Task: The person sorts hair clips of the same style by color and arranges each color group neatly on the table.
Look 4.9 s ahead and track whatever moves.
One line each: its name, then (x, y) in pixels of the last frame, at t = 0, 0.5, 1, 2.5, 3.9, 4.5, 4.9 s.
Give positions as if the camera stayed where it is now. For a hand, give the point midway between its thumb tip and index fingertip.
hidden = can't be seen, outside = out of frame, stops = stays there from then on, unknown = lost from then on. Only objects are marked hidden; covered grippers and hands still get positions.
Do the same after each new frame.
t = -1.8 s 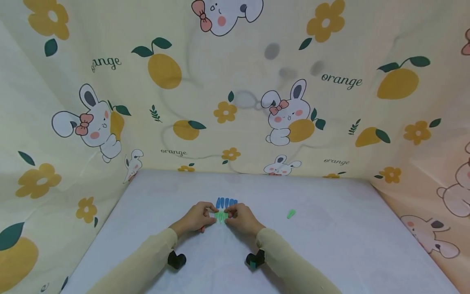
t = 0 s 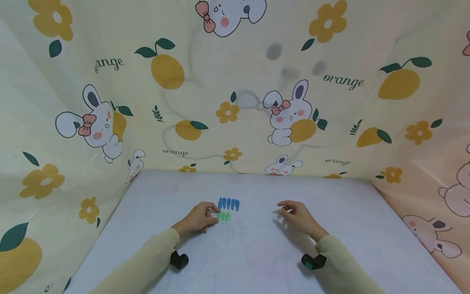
green hair clip: (292, 215) (292, 215) (292, 214) (298, 211) (268, 212) (243, 217) (233, 217)
right hand: (281, 208) (294, 207) (298, 208) (304, 210) (272, 211) (247, 215) (237, 216)

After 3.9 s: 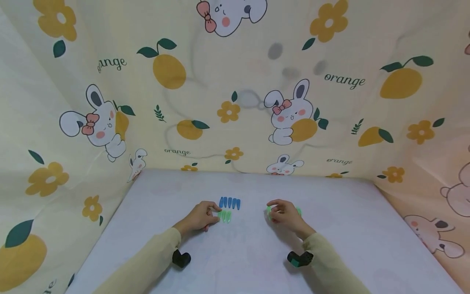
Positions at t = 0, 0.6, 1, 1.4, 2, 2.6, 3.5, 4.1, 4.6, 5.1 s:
green hair clip: (269, 212) (243, 216) (234, 216) stops
right hand: (273, 210) (248, 214) (238, 215) (237, 216) (238, 216) (241, 212) (265, 213) (278, 212) (290, 210) (303, 210)

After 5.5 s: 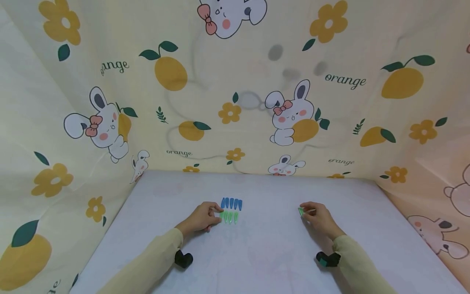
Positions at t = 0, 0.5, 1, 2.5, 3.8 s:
green hair clip: (301, 212) (299, 210) (298, 211) (258, 215) (241, 216)
right hand: (306, 212) (306, 209) (303, 208) (263, 212) (244, 217)

